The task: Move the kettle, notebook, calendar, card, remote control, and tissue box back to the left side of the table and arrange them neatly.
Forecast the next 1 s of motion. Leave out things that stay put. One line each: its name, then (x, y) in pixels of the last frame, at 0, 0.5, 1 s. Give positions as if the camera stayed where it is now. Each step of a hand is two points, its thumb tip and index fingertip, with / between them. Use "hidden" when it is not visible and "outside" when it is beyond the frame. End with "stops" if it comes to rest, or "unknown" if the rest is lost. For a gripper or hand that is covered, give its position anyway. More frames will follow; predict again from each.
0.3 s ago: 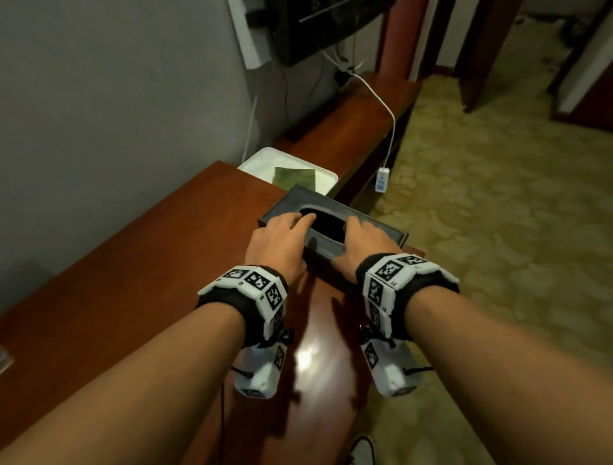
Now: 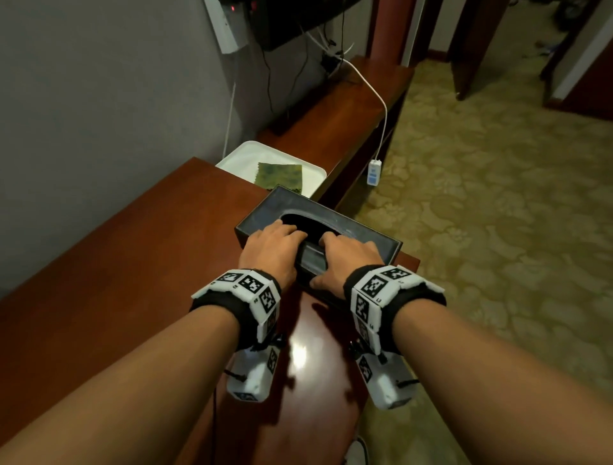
black tissue box: (317, 238) (220, 228) (10, 246)
left hand: (294, 262)/(306, 226) (235, 265)/(227, 239) (44, 273)/(19, 250)
right hand: (307, 278)/(321, 243) (244, 250)/(240, 231) (56, 251)/(32, 241)

